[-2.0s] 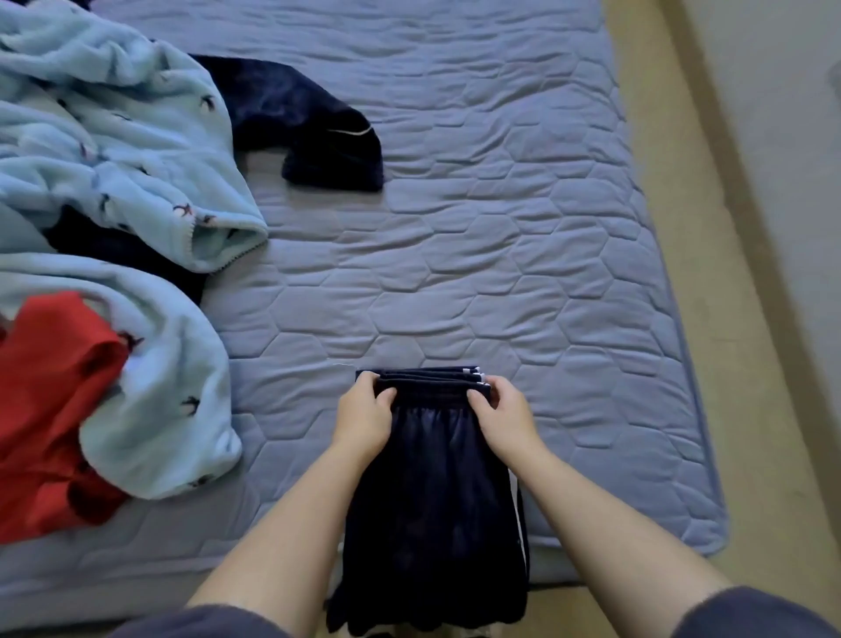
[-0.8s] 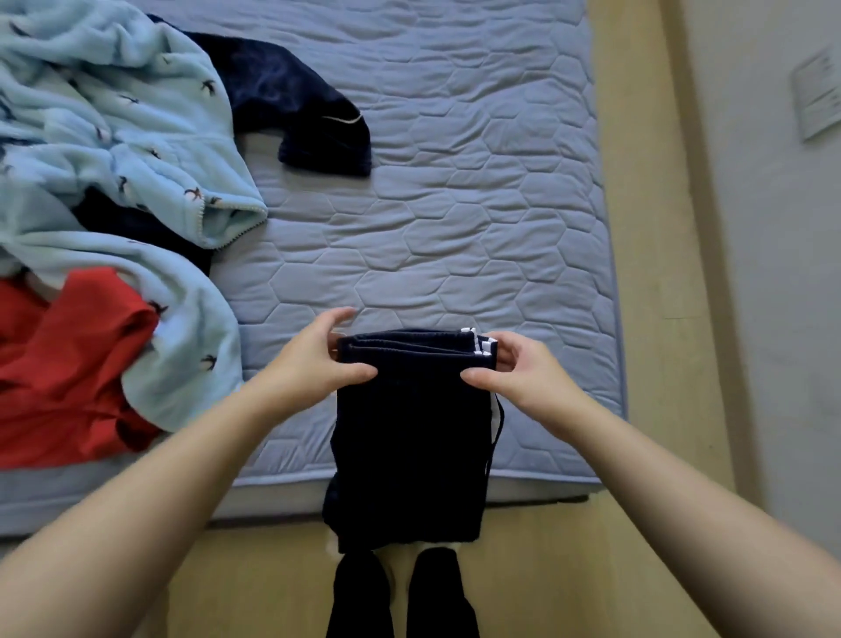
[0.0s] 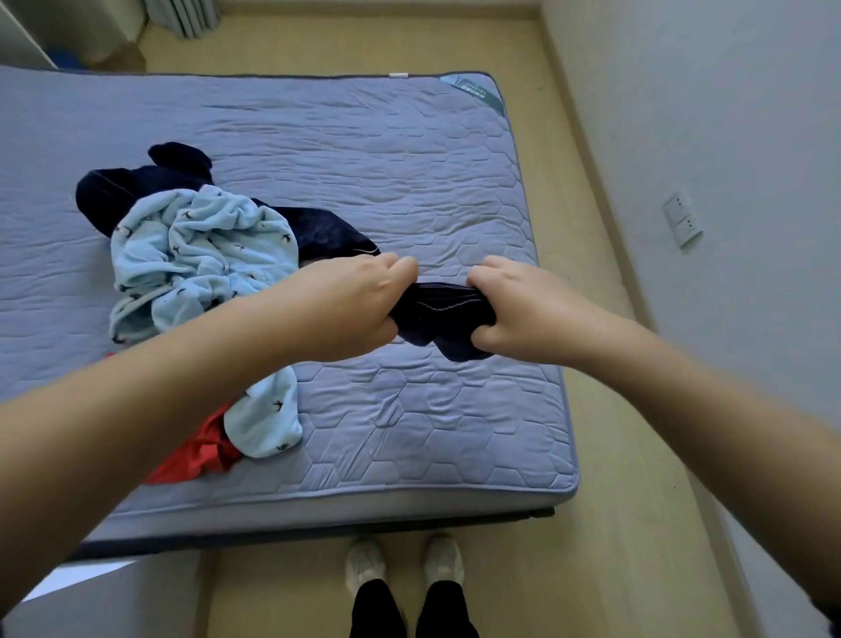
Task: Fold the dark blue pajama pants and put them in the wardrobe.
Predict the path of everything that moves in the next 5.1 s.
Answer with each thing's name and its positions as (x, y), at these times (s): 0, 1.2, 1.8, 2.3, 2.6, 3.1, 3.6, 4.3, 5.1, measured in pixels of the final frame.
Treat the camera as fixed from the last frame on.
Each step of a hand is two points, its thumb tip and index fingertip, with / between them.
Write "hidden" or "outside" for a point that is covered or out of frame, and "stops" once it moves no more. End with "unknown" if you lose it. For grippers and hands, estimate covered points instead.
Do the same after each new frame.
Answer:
dark blue pajama pants with white side stripes: (442, 318) (419, 373) (418, 396) (420, 400) (422, 396) (422, 399) (419, 391) (417, 441) (421, 377)
left hand: (396, 313)/(397, 292) (375, 425)/(359, 418) (375, 480)/(367, 482) (379, 384)/(379, 397) (397, 339)/(383, 346) (391, 321)/(384, 338) (388, 383)/(385, 387) (362, 538)/(353, 527) (391, 360)/(379, 346)
right hand: (469, 324)/(478, 307) (457, 422)/(470, 417) (453, 479)/(456, 477) (463, 382)/(461, 397) (451, 338)/(459, 348) (459, 325)/(466, 335) (455, 383)/(455, 394) (467, 533)/(470, 511) (459, 362)/(475, 349)

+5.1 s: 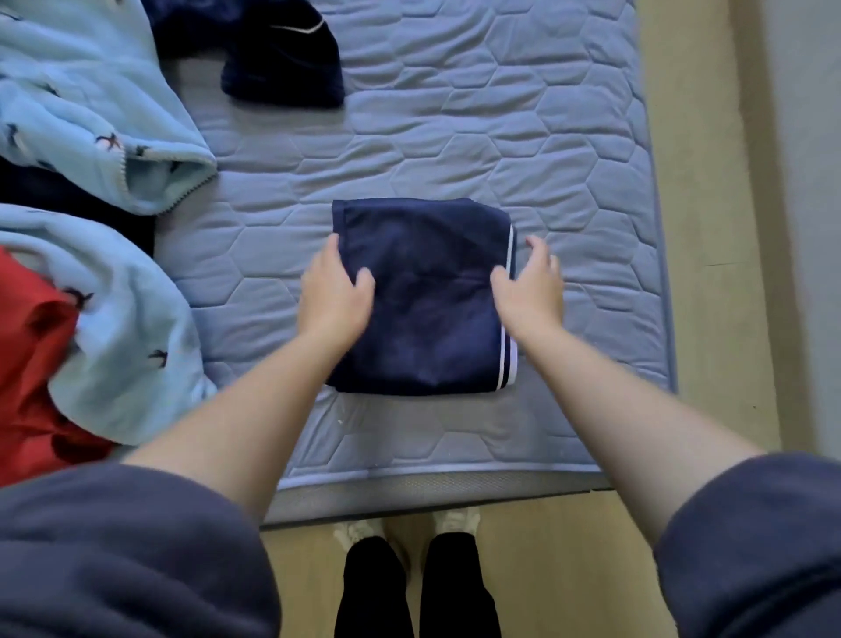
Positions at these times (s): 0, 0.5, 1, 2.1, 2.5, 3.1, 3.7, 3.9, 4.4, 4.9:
left hand: (364, 266)/(340, 238) (403, 310)/(391, 263) (369, 333)/(364, 342) unknown
right hand: (497, 265)/(526, 239) (442, 301)/(454, 254) (473, 325)/(467, 331) unknown

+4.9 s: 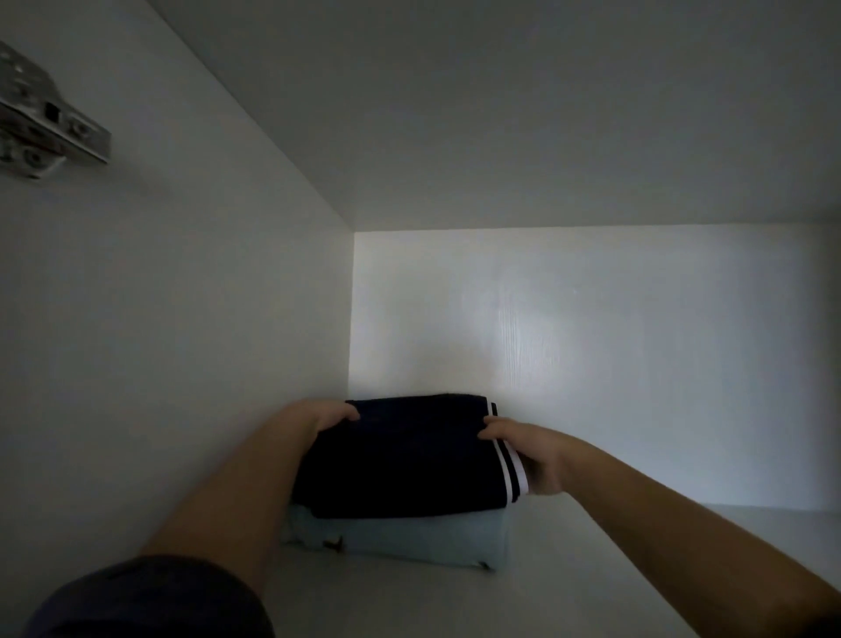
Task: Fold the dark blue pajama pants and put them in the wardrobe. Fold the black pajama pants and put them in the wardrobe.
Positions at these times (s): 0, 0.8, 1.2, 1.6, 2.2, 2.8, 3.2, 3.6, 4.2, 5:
left hand: (355, 424)/(354, 437) (355, 421)/(363, 414) (421, 423)/(412, 398) (414, 426)/(406, 399) (717, 436)/(708, 388) unknown
right hand: (478, 439)/(469, 432) (467, 423)/(461, 400) (436, 430)/(444, 400) (433, 436)/(443, 407) (763, 503)/(735, 455) unknown

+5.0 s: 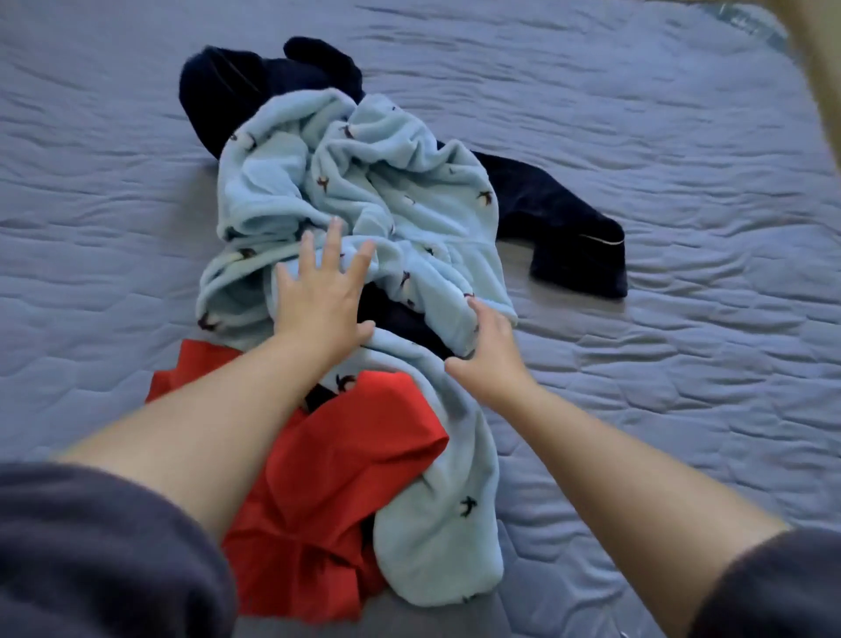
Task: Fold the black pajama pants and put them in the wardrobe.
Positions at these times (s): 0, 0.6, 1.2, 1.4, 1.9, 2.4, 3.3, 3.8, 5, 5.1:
black pajama pants with white stripes: (401, 320) (401, 320) (398, 342) (414, 337) (612, 417) hidden hidden hidden hidden hidden
light blue fleece garment with bird print: (355, 230) (265, 295) (242, 304) hidden hidden hidden hidden hidden hidden hidden
left hand: (367, 318)/(367, 241) (239, 380)/(224, 372) (320, 346)/(333, 312) (357, 368)/(387, 365) (501, 459)/(513, 415) unknown
right hand: (453, 360)/(469, 299) (387, 346)/(408, 290) (430, 339)/(442, 346) (476, 360)/(482, 361) (721, 427)/(698, 420) unknown

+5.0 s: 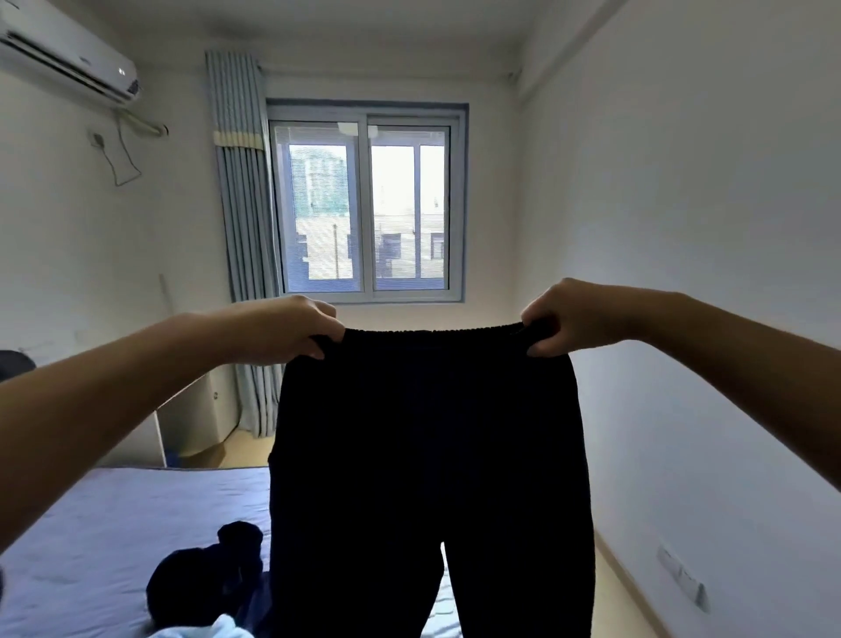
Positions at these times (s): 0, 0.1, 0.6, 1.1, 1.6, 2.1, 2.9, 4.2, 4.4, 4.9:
black pajama pants with white stripes: (434, 500) (436, 500) (411, 505) (406, 526) (406, 493) (409, 493) (412, 594) outside outside outside
left hand: (326, 354)/(341, 356) (320, 347)/(332, 348) (308, 354)/(303, 360) (310, 366)/(304, 363) (308, 338)/(302, 328) (320, 353)/(320, 346) (320, 490)/(323, 488) (397, 549)/(393, 536) (423, 533)/(409, 521) (393, 543)/(387, 526)
right hand: (527, 348)/(548, 345) (531, 354)/(551, 352) (523, 362)/(543, 360) (521, 366)/(532, 368) (503, 342)/(526, 338) (507, 378)/(503, 380) (488, 469)/(475, 470) (496, 548)/(463, 508) (466, 585)/(437, 507) (497, 536)/(487, 538)

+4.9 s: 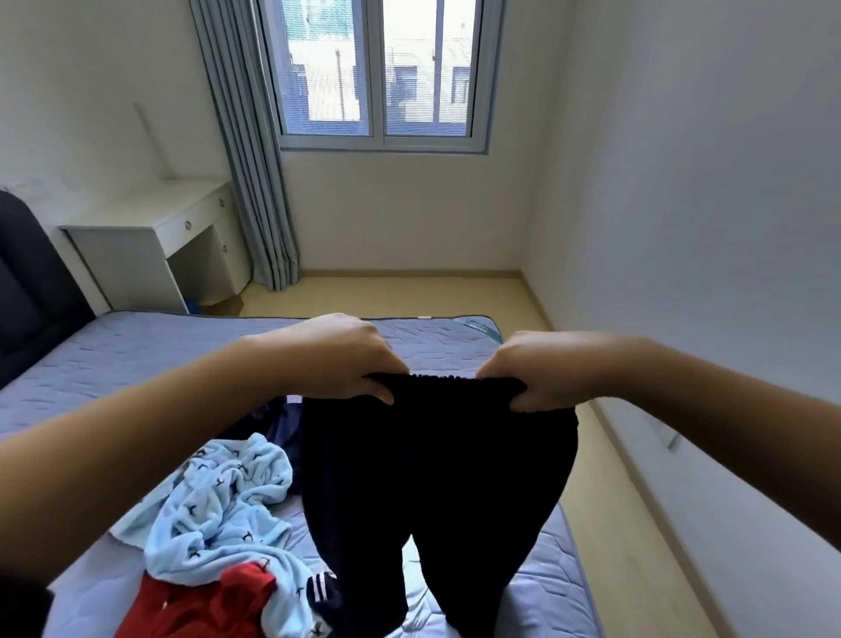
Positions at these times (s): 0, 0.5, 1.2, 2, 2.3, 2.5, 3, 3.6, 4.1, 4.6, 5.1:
black pajama pants with white stripes: (434, 493) (444, 487) (422, 501) (420, 453) (435, 409) (437, 379) (428, 316) (408, 250) (417, 261) (444, 269) (460, 239)
left hand: (400, 397)/(394, 380) (388, 386)/(386, 408) (354, 470)/(344, 424) (366, 360)/(354, 331) (370, 308)/(364, 284) (367, 280)/(355, 268) (379, 119)/(378, 130) (375, 6)/(369, 4) (355, 41)/(353, 31) outside/(401, 60) (421, 83)/(417, 104)
right hand: (514, 396)/(502, 397) (482, 414)/(474, 400) (444, 410)/(432, 401) (464, 350)/(497, 346) (477, 285)/(506, 290) (488, 241)/(522, 246) (505, 112)/(503, 149) (453, 78)/(449, 43) (460, 62)/(466, 12) (550, 60)/(507, 52) (509, 109)/(497, 119)

